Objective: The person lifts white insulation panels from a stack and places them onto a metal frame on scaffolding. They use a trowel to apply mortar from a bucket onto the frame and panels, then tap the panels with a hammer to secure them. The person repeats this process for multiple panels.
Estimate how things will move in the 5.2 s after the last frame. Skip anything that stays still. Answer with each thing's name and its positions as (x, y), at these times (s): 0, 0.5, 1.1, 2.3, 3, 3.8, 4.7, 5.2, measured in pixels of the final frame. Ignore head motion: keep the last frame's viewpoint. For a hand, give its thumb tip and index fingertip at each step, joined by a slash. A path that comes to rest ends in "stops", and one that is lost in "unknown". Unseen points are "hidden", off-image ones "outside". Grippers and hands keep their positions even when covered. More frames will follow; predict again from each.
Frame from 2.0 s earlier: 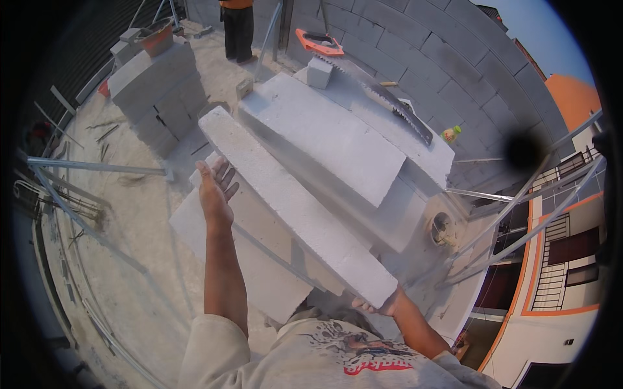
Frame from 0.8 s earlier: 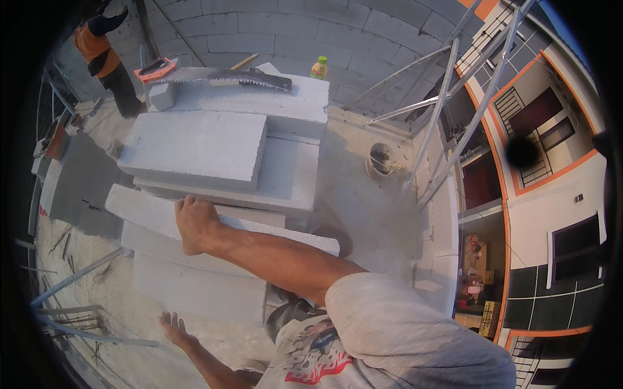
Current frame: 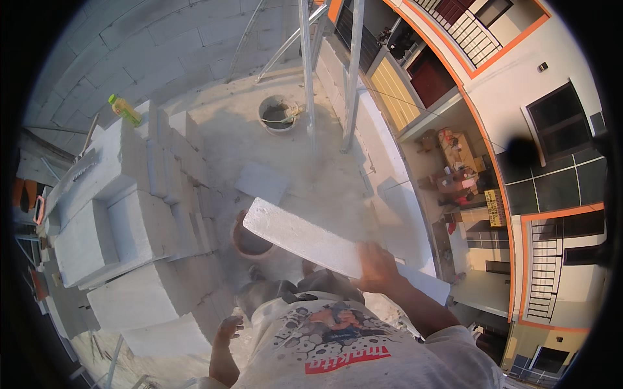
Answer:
long white block panel: (341, 253) (411, 200) (438, 124) (357, 54) stops
left hand: (239, 319)/(240, 318) (220, 213)/(221, 222) (339, 91)/(336, 103) (347, 76)/(344, 79) (348, 72)/(344, 72) (349, 75)/(343, 72) (345, 79)/(343, 77) (353, 88)/(350, 85)
right hand: (357, 276)/(361, 248) (424, 237)/(445, 217) (445, 131)/(457, 123) (343, 32)/(353, 30) (340, 33)/(348, 32) (337, 30)/(350, 29) (340, 27)/(350, 29) (341, 27)/(351, 30)

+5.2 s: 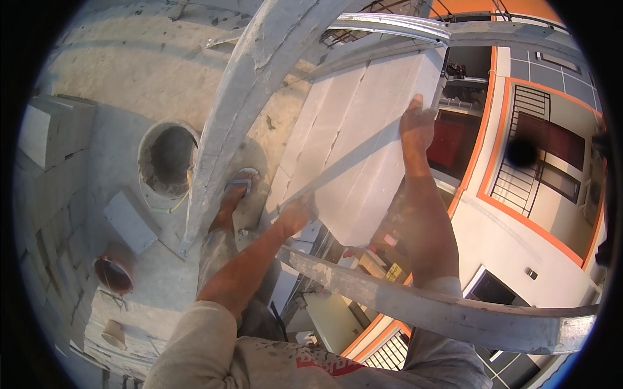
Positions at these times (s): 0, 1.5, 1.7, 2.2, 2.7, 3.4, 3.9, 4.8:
claw hammer: hidden hidden hidden hidden (207, 345) (206, 308) (204, 328) (259, 340)
left hand: (307, 206)/(312, 190) (193, 279)/(197, 270) (155, 310)/(155, 306) (142, 339)/(143, 331) (84, 309)/(84, 306) (128, 317)/(123, 307) (134, 325)/(132, 318) (161, 301)/(158, 282)
right hand: (415, 96)/(425, 115) (377, 286)/(382, 282) (341, 325)/(350, 325) (261, 332)/(267, 330) (196, 369)/(196, 368) (200, 314)/(205, 314) (200, 336)/(202, 336) (250, 364)/(250, 363)

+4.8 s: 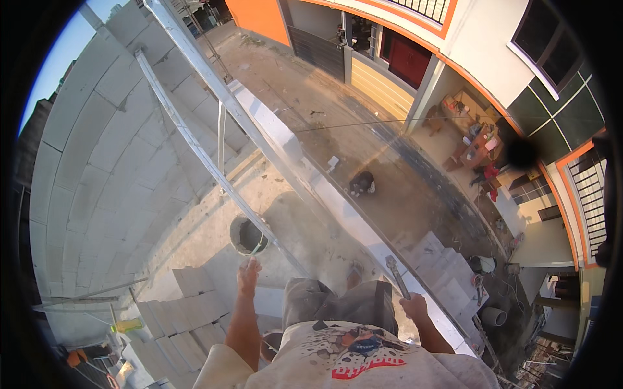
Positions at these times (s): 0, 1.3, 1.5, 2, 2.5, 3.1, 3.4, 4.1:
claw hammer: (397, 277) (284, 124) (231, 75) (241, 107) (336, 154) (337, 185) (352, 196) (280, 215)
left hand: (252, 259)/(255, 260) (258, 121)/(250, 130) (259, 120)/(252, 127) (255, 122)/(250, 128) (248, 125)/(253, 139) (273, 136)/(269, 126) (280, 142)/(270, 128) (281, 141)/(272, 128)
right hand: (402, 302)/(406, 304) (283, 116)/(290, 124) (249, 75)/(255, 83) (253, 105)/(259, 112) (334, 159)/(336, 167) (348, 191)/(358, 198) (358, 202)/(369, 208) (283, 226)/(290, 231)

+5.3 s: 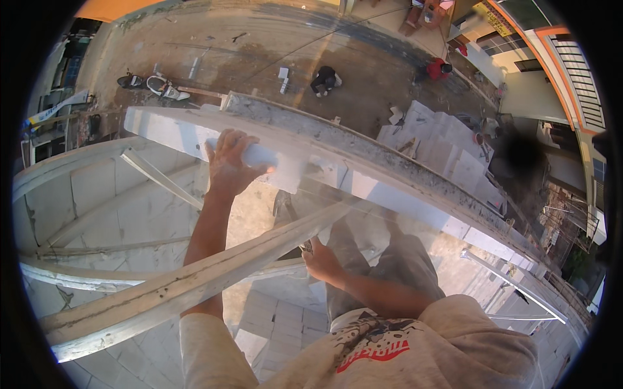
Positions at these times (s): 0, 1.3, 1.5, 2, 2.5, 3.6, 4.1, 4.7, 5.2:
long white block panel: (212, 144) (213, 143) (213, 146) (212, 144) (212, 146) (205, 144) (188, 141) (194, 138) (192, 136)
claw hammer: (296, 224) (377, 273) (320, 266) (281, 225) (286, 217) (279, 132) (119, 101) (135, 116) (147, 128)
left hand: (269, 172)/(254, 143) (277, 172)/(259, 142) (270, 174)/(256, 145) (267, 173)/(254, 146) (267, 173)/(254, 145) (275, 170)/(258, 142) (275, 163)/(250, 132) (271, 157)/(253, 139) (266, 154)/(250, 141)
right hand: (304, 255)/(307, 242) (408, 285)/(417, 275) (346, 285)/(349, 274) (302, 261)/(310, 256) (301, 254)/(311, 249) (331, 162)/(341, 147) (143, 120)/(162, 127) (164, 132)/(177, 127) (169, 135)/(178, 130)

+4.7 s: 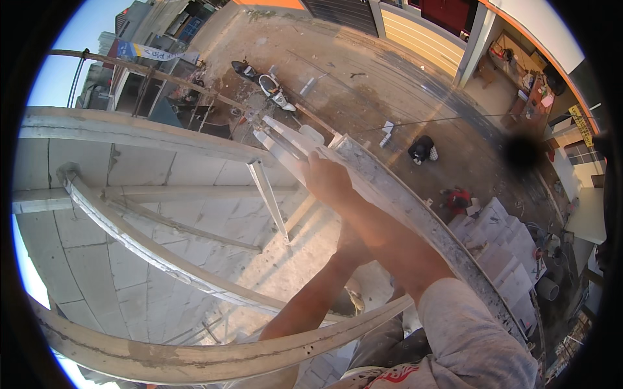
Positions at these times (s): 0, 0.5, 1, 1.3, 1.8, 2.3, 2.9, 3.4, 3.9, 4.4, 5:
long white block panel: (319, 179) (319, 177) (334, 192) (345, 189) stops
claw hammer: (277, 134) (285, 153) (438, 243) (474, 347) (466, 377) outside hidden hidden hidden hidden hidden
left hand: (389, 239)/(383, 217) (388, 236)/(379, 217) (390, 248)/(391, 214) (363, 277)/(353, 264) (374, 386)/(367, 385) outside/(418, 387) outside outside outside/(524, 384) outside outside/(521, 388)
right hand: (303, 167)/(316, 168) (306, 172)/(316, 171) (453, 286)/(459, 283) (474, 372)/(476, 374) (456, 388)/(457, 385) outside outside outside/(512, 388) outside/(514, 388) (517, 386)/(517, 384) (516, 383)/(516, 381)

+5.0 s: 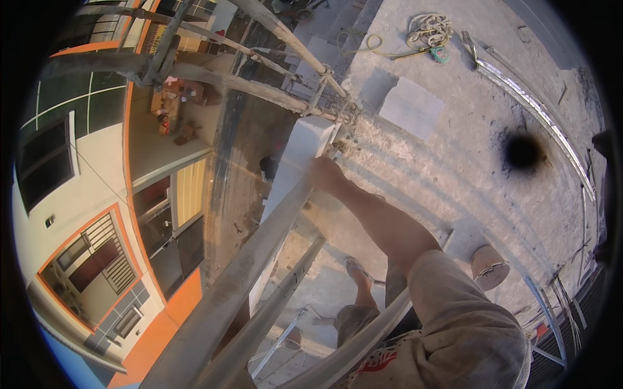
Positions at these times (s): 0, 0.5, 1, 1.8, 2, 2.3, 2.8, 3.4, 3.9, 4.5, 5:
left hand: (276, 236)/(270, 226) (269, 225)/(268, 218) (278, 203)/(279, 200) (285, 191)/(286, 194) (280, 209)/(282, 210) (259, 218)/(258, 216) (231, 301)/(224, 289) (291, 354)/(291, 349) (281, 348)/(279, 340) (257, 333)/(256, 324) (269, 270)/(266, 252)
right hand: (312, 178)/(312, 173) (296, 177)/(297, 175) (272, 188)/(272, 189) (306, 164)/(306, 158) (315, 182)/(311, 186) (310, 173)/(314, 171) (305, 140)/(310, 135) (308, 122)/(309, 117) (308, 125)/(307, 119) (305, 211)/(310, 205) (286, 227)/(294, 221)

